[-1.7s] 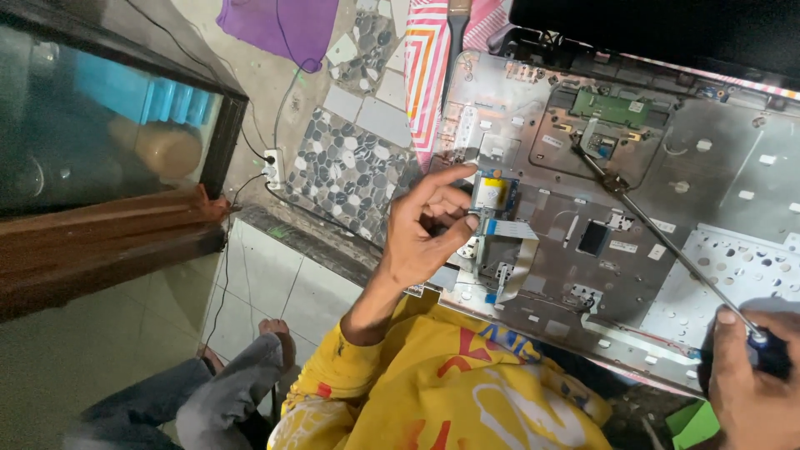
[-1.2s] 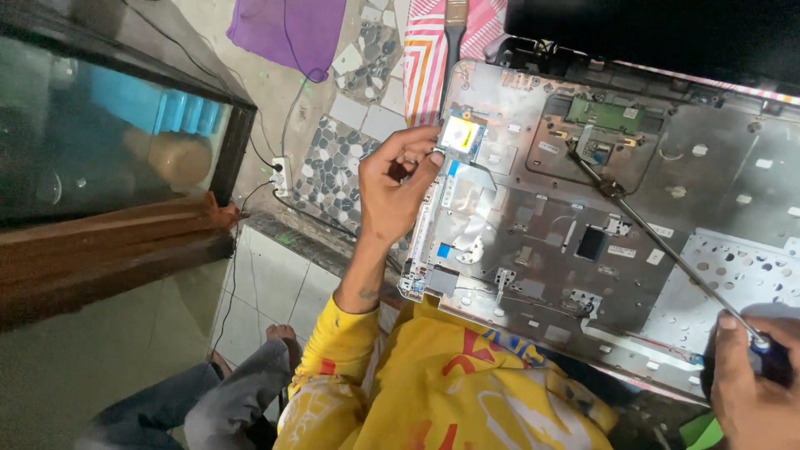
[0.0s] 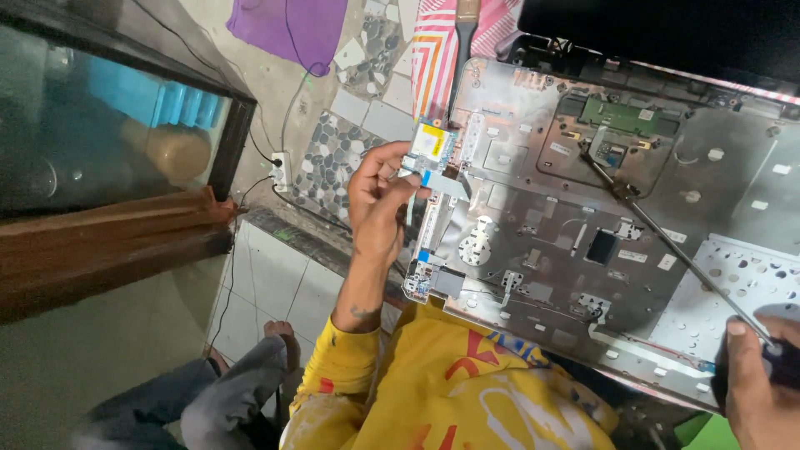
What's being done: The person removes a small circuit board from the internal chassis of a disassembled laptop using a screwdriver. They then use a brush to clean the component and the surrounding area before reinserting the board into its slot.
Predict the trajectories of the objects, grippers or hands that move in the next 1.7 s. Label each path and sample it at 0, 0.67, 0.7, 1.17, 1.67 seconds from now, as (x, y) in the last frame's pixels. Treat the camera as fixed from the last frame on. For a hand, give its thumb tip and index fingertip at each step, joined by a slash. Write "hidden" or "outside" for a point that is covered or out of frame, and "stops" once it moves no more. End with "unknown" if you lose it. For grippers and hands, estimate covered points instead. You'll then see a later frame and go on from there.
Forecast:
small circuit board with ribbon cables: (431, 148) (462, 150) (463, 149) (499, 233) (420, 169)
long screwdriver with blue handle: (685, 259) (684, 256) (685, 256) (684, 260) outside
left hand: (416, 181)/(411, 148) (450, 182)/(440, 152) (451, 182)/(441, 154) (484, 256)/(474, 242) (416, 196)/(420, 193)
right hand: (734, 326)/(749, 327) (731, 322)/(739, 333) (733, 322)/(743, 325) (729, 327)/(744, 330) outside

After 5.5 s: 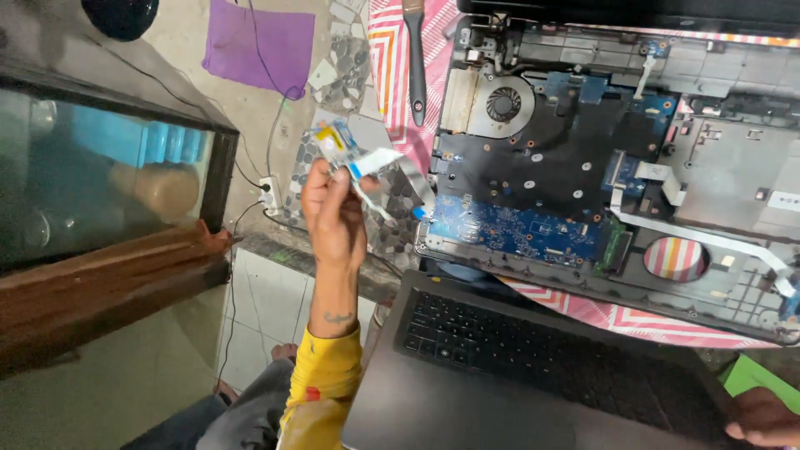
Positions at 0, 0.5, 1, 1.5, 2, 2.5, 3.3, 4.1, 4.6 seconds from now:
small circuit board with ribbon cables: (334, 145) (354, 121) (417, 124) (470, 150) (471, 151) (468, 150) (385, 124) (405, 139) (435, 144)
left hand: (340, 172)/(347, 169) (341, 140)/(341, 135) (402, 140)/(397, 139) (454, 161)/(440, 167) (457, 163)/(445, 161) (453, 162)/(439, 163) (380, 146)/(374, 151) (418, 173)/(394, 160) (442, 175)/(419, 165)

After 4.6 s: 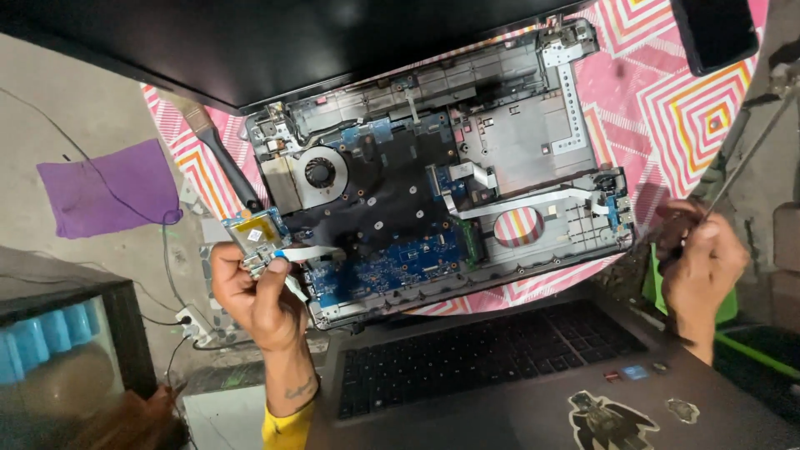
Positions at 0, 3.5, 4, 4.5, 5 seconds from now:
small circuit board with ribbon cables: (258, 238) (246, 304) (224, 222) (206, 157) (204, 156)
long screwdriver with blue handle: (731, 177) (428, 159) stops
laptop top cover with keyboard: (506, 387) (499, 341) (428, 237) (410, 188) (421, 189)
left hand: (278, 261)/(255, 262) (245, 322)/(235, 313) (222, 256)/(207, 233) (216, 180)/(207, 192) (205, 173)/(193, 189)
right hand: (702, 223)/(667, 206) (696, 270)/(696, 252) (619, 215)/(652, 155) (600, 148)/(628, 97) (637, 145)/(632, 112)

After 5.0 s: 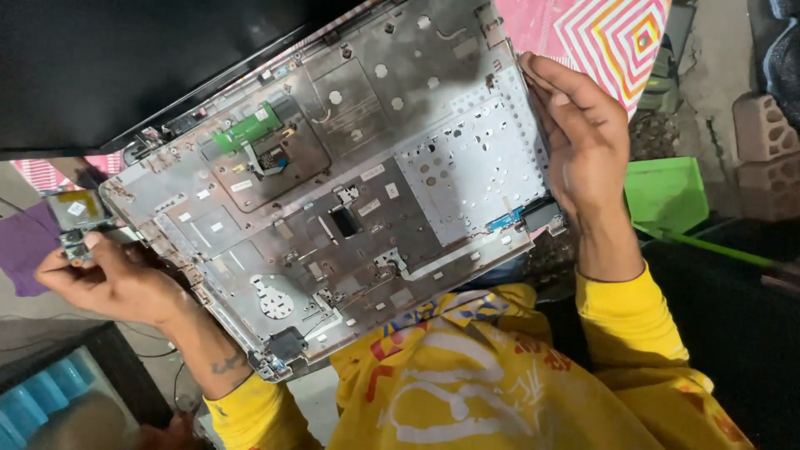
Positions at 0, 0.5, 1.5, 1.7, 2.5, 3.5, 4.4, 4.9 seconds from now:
small circuit board with ribbon cables: (80, 217) (173, 300) (358, 241) (363, 237) (377, 228) (371, 237) stops
left hand: (89, 236)/(80, 258) (176, 324)/(136, 326) (316, 284)/(311, 248) (320, 281)/(316, 245) (340, 293)/(320, 251) (356, 287)/(337, 262) (357, 279)/(330, 242) (354, 280)/(321, 242)
right hand: (551, 103)/(539, 65) (542, 209)/(531, 186) (388, 230)/(391, 201) (394, 228)/(398, 204) (412, 219)/(432, 228) (403, 238)/(395, 180) (383, 253)/(390, 204) (382, 258)/(390, 215)

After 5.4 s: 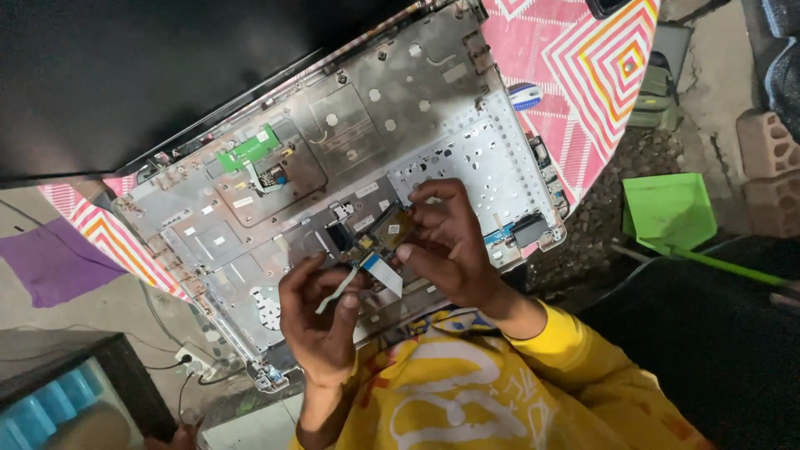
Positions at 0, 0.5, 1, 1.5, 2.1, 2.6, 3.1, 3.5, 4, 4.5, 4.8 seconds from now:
small circuit board with ribbon cables: (385, 235) (374, 252) (339, 248) (357, 249) (301, 284) (252, 278) (271, 260) (273, 249) stops
left hand: (349, 292)/(319, 261) (363, 291)/(343, 259) (333, 299)/(285, 255) (336, 308)/(308, 268) (229, 361)/(220, 333) (168, 334)/(140, 320) (178, 308)/(165, 295) (168, 304)/(164, 296) (172, 293)/(157, 284) (173, 290)/(166, 284) (174, 290)/(170, 282)
right hand: (399, 249)/(415, 201) (392, 257)/(386, 219) (402, 261)/(403, 221) (404, 265)/(412, 229) (330, 308)/(332, 303) (281, 301)/(284, 295) (298, 282)/(303, 275) (303, 274)/(288, 262) (298, 270)/(288, 264) (298, 267)/(294, 262) (301, 266)/(292, 259)

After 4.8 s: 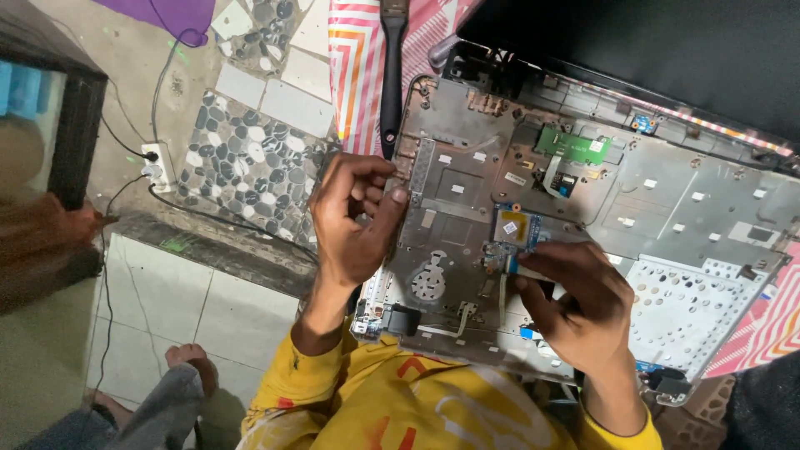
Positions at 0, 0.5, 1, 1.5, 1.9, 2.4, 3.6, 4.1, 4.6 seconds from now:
small circuit board with ribbon cables: (511, 234) (512, 230) (518, 226) (516, 227) (512, 225) (538, 239) (510, 212) (493, 158) (490, 127)
laptop top cover with keyboard: (570, 238) (572, 240) (570, 250) (568, 251) (571, 245) (577, 259) stops
left hand: (395, 190)/(390, 175) (398, 182)/(388, 160) (393, 181)/(385, 154) (395, 185)/(385, 160) (396, 180)/(391, 162) (394, 195)/(386, 169) (495, 211)/(508, 196) (475, 181)/(486, 145) (465, 152)/(473, 122)
right hand: (520, 275)/(525, 266) (531, 267)/(529, 261) (541, 259)/(534, 258) (537, 261)/(529, 262) (534, 262)/(532, 261) (556, 283)/(567, 280) (527, 256)/(528, 222) (504, 227)/(509, 176) (507, 204)/(502, 150)

